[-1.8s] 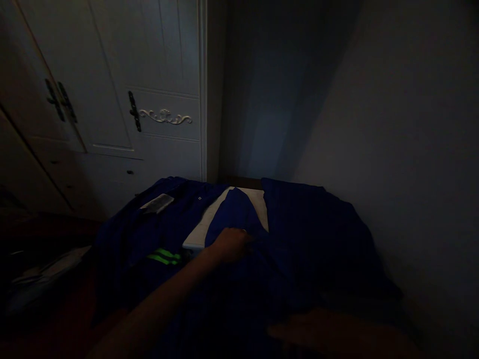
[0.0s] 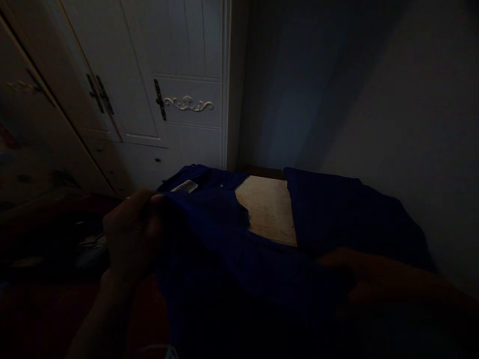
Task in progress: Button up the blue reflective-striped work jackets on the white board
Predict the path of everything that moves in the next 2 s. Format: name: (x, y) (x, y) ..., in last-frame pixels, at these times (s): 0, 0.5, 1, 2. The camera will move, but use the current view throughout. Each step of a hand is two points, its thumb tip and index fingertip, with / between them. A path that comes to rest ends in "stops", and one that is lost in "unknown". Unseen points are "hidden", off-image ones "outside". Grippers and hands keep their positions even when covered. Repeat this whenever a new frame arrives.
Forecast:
blue work jacket with reflective stripes: (239, 274) (253, 285) (276, 282) (244, 284)
left hand: (161, 199)/(160, 209) (204, 252)/(194, 227) (243, 246)/(254, 225) (214, 234)/(230, 218)
right hand: (337, 306)/(311, 275) (318, 257)/(325, 262) (299, 213)/(306, 223) (277, 268)/(264, 248)

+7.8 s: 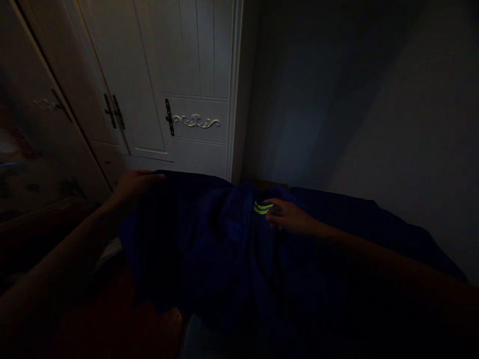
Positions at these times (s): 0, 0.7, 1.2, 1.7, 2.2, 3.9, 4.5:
blue work jacket with reflective stripes: (228, 249) (234, 256) (241, 245) (250, 249) (256, 248) (250, 248) (254, 242)
right hand: (266, 218)/(260, 204) (240, 186)/(245, 187) (253, 193)/(255, 195) (271, 194)/(273, 194) (281, 194)/(278, 197) (284, 186)/(280, 184) (285, 167)/(276, 166)

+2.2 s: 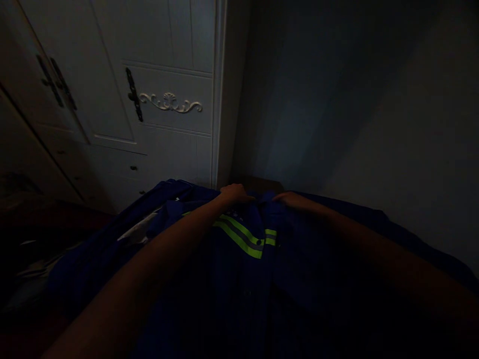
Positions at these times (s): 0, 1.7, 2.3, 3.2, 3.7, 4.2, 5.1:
blue work jacket with reflective stripes: (243, 274) (234, 282) (240, 275) (232, 275) (239, 280) (231, 291) (244, 276)
left hand: (257, 200)/(240, 196) (207, 186)/(209, 185) (236, 194)/(242, 180) (220, 180)/(210, 187) (262, 175)/(271, 171) (256, 166)/(257, 168) (264, 161)/(261, 151)
right hand: (276, 202)/(272, 205) (280, 193)/(276, 190) (284, 171)/(271, 168) unknown

